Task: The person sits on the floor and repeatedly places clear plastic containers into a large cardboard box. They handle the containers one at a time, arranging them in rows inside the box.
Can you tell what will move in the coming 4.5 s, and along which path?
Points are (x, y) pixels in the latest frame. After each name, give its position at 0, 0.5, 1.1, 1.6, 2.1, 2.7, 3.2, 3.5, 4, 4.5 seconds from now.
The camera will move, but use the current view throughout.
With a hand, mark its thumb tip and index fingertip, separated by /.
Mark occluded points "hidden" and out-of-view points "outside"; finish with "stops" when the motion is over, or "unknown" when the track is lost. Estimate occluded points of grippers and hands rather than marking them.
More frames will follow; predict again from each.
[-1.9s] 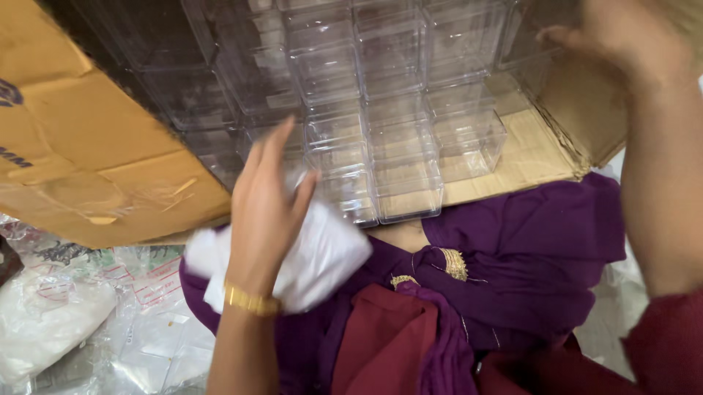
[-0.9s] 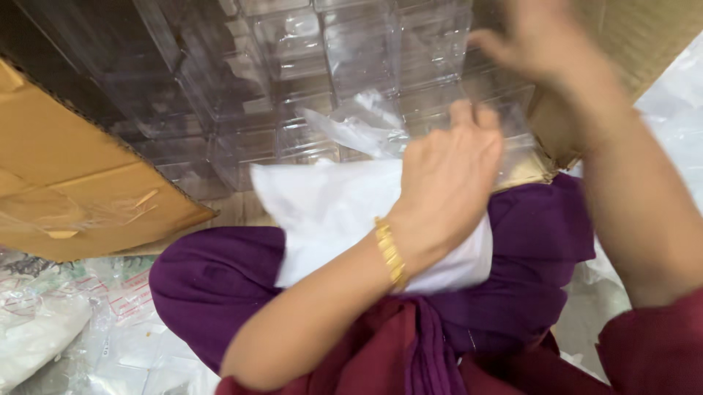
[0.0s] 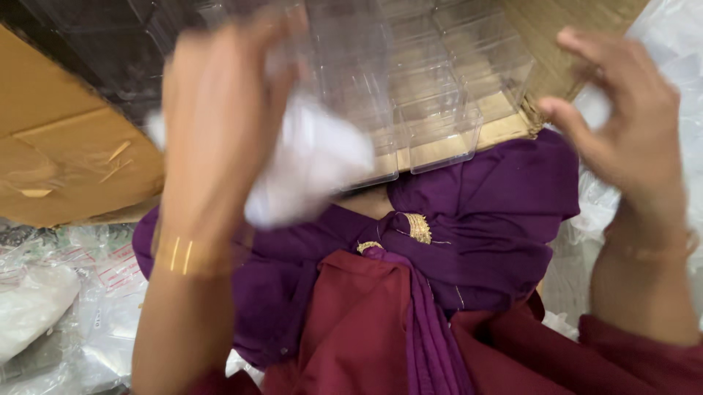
bunch of white plastic bags: (297, 154) (266, 340) (275, 303) (284, 301) (304, 295) (308, 297) (326, 215) (373, 219) (392, 230) (432, 237)
clear plastic container: (330, 77) (354, 147) (532, 88) (501, 114) (501, 114) (501, 114) (501, 114) (537, 186) (524, 307) hidden
thin translucent plastic bag: hidden hidden hidden hidden (321, 232) (354, 242) (473, 172) (514, 218) (514, 291) (701, 172)
left hand: (281, 84)/(280, 47) (220, 254)/(210, 233) (250, 205)/(255, 186) (261, 233)/(244, 189) (286, 218)/(275, 209) (328, 224)/(337, 235) (429, 140)/(426, 109) (472, 161)/(474, 124) (506, 199)/(509, 189) (482, 200)/(488, 194)
right hand: (532, 123)/(560, 54) (345, 175)/(347, 82) (542, 106)/(542, 55) (313, 270)/(311, 252) (358, 223)/(352, 215) (385, 208)/(374, 206) (543, 102)/(517, 75) (592, 149)/(592, 131) (536, 268)/(507, 237) (697, 168)/outside

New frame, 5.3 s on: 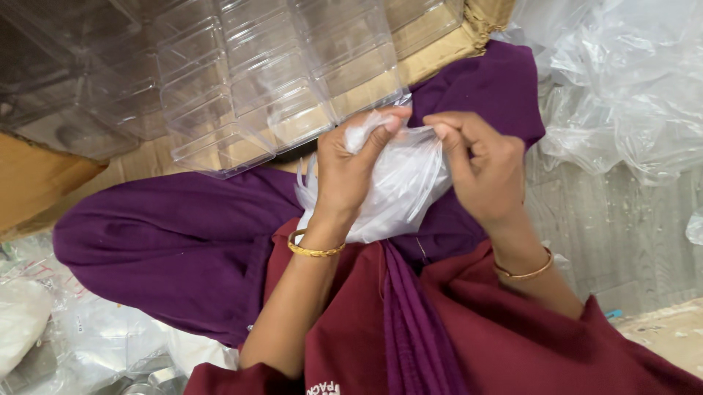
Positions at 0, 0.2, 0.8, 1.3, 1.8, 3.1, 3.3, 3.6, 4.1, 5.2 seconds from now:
bunch of white plastic bags: (379, 192) (380, 202) (310, 189) (345, 195) (395, 194) (287, 213) (312, 206) (300, 205) (362, 192) (258, 223)
clear plastic container: (368, 82) (368, 82) (368, 82) (495, 182) (691, 51) hidden hidden hidden hidden hidden
clear plastic container: (302, 115) (302, 115) (302, 115) (302, 115) (302, 115) (302, 115) (369, 138) (388, 159) (685, 13) hidden
thin translucent plastic bag: (412, 154) (412, 157) (379, 138) (495, 193) (689, 57) hidden hidden hidden hidden hidden
thin translucent plastic bag: hidden hidden hidden hidden hidden (332, 167) (373, 153) (394, 164) (681, 19) hidden
left hand: (396, 124)/(403, 117) (394, 135)/(406, 141) (334, 118)/(327, 74) (451, 128)/(450, 126) (445, 139)/(451, 134) (284, 148)/(276, 115) (331, 131)/(337, 118) (337, 120)/(341, 112) (377, 134)/(383, 119) (212, 168)/(194, 159)
right hand: (445, 125)/(438, 117) (447, 123)/(434, 125) (435, 62)/(405, 35) (512, 152)/(492, 146) (697, 64)/outside (377, 96)/(347, 79) (412, 94)/(405, 91) (416, 105)/(385, 116) outside (286, 113)/(264, 104)

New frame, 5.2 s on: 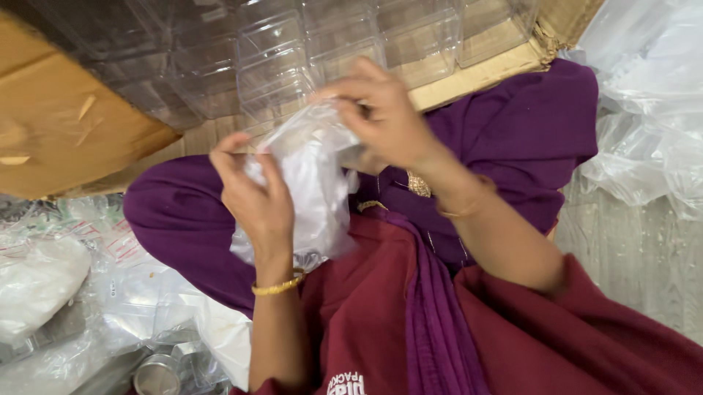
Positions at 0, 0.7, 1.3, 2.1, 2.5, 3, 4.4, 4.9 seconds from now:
bunch of white plastic bags: (302, 208) (342, 206) (339, 183) (412, 180) (422, 205) (349, 147) (464, 179) (423, 205)
clear plastic container: (286, 123) (385, 146) (412, 236) hidden hidden hidden hidden hidden
thin translucent plastic bag: (313, 154) (382, 152) (404, 220) hidden hidden hidden hidden hidden
thin translucent plastic bag: hidden hidden hidden (447, 145) (455, 156) (477, 104) hidden hidden
thin translucent plastic bag: hidden hidden hidden hidden hidden hidden (562, 116) (507, 113)
left hand: (268, 151)/(253, 140) (341, 132)/(343, 124) (434, 107)/(426, 110) (441, 103)/(445, 112) (424, 108)/(416, 129) (431, 34)/outside (471, 92)/(491, 87) (460, 121)/(464, 128)
right hand: (342, 107)/(324, 96) (431, 106)/(422, 106) (459, 181)/(427, 179) (466, 146)/(462, 139) (534, 114)/(514, 137) (541, 20)/outside unknown

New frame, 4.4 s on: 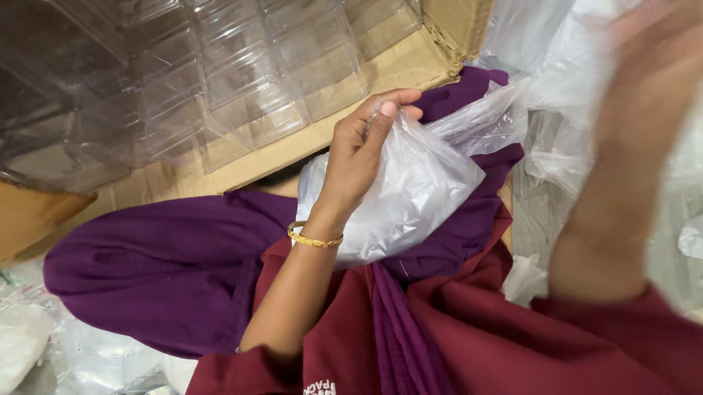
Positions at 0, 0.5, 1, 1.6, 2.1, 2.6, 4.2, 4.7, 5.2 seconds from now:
bunch of white plastic bags: (401, 192) (361, 225) (275, 207) (286, 216) (312, 207) (319, 199) (312, 218) (316, 197) (289, 216)
clear plastic container: hidden hidden hidden (371, 128) (525, 143) hidden hidden hidden hidden
thin translucent plastic bag: (483, 118) (429, 122) (351, 109) (365, 129) (525, 148) hidden hidden hidden hidden
thin translucent plastic bag: hidden hidden hidden hidden (410, 126) (400, 91) (350, 179) hidden hidden
thin translucent plastic bag: hidden hidden hidden hidden hidden hidden hidden (390, 104) (365, 111)
left hand: (391, 107)/(413, 97) (385, 136)/(394, 141) (315, 106)/(305, 101) (329, 133)/(325, 118) (367, 97)/(367, 84) (326, 104)/(357, 101) (303, 139)/(308, 133) (313, 104)/(321, 95) (307, 105)/(325, 77)

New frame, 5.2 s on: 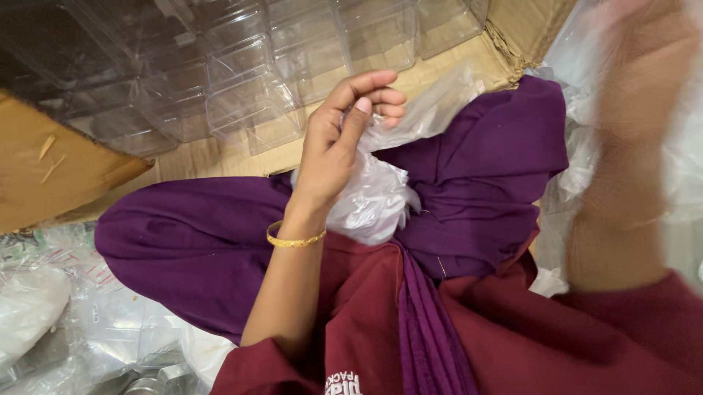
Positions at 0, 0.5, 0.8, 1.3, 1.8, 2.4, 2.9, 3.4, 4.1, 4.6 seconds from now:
bunch of white plastic bags: (368, 197) (325, 226) (325, 226) (325, 226) (325, 226) (325, 226) (325, 226) (379, 179) (366, 185) (368, 179)
clear plastic container: (255, 115) (255, 115) (255, 115) (255, 115) (255, 115) (320, 154) (519, 86) hidden hidden hidden
thin translucent plastic bag: (423, 110) (400, 136) (371, 156) (371, 199) (281, 139) (333, 169) (519, 89) hidden hidden hidden
left hand: (368, 98)/(387, 72) (353, 156)/(346, 123) (358, 165)/(352, 137) (348, 211)/(345, 211) (223, 118)/(218, 107) (279, 145)/(285, 135) (343, 180)/(323, 147) (314, 208)/(316, 194) (333, 148)/(327, 138) (339, 136)/(335, 133)
right hand: (507, 60)/(543, 1) (437, 127)/(444, 116) (401, 166)/(419, 142) (383, 170)/(373, 175) (297, 80)/(277, 66) (357, 119)/(350, 111) (537, 49)/(506, 21) unknown

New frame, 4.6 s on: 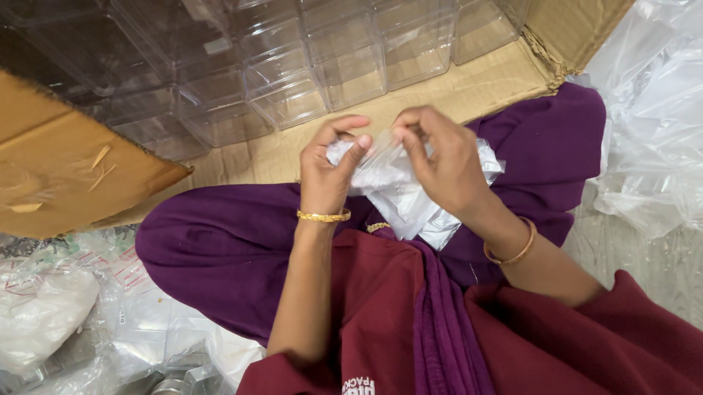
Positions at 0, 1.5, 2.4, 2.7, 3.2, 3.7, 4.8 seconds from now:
bunch of white plastic bags: (417, 192) (420, 186) (431, 200) (431, 198) (412, 195) (421, 202) (421, 203)
clear plastic container: hidden (352, 76) (352, 76) (352, 76) (352, 76) (389, 178) hidden
thin translucent plastic bag: (384, 170) (454, 208) hidden hidden hidden hidden hidden
thin translucent plastic bag: hidden hidden (432, 168) (406, 186) (362, 127) (393, 189) hidden
left hand: (369, 142)/(364, 139) (458, 118)/(458, 102) (437, 145)/(423, 147) (374, 139)/(374, 153) (315, 107)/(315, 84) (346, 149)/(348, 139) (427, 136)/(431, 133)
right hand: (401, 130)/(404, 129) (555, 161)/(511, 135) (468, 149)/(459, 137) (459, 147)/(460, 181) (409, 77)/(392, 52) (427, 140)/(416, 132) (458, 155)/(455, 150)

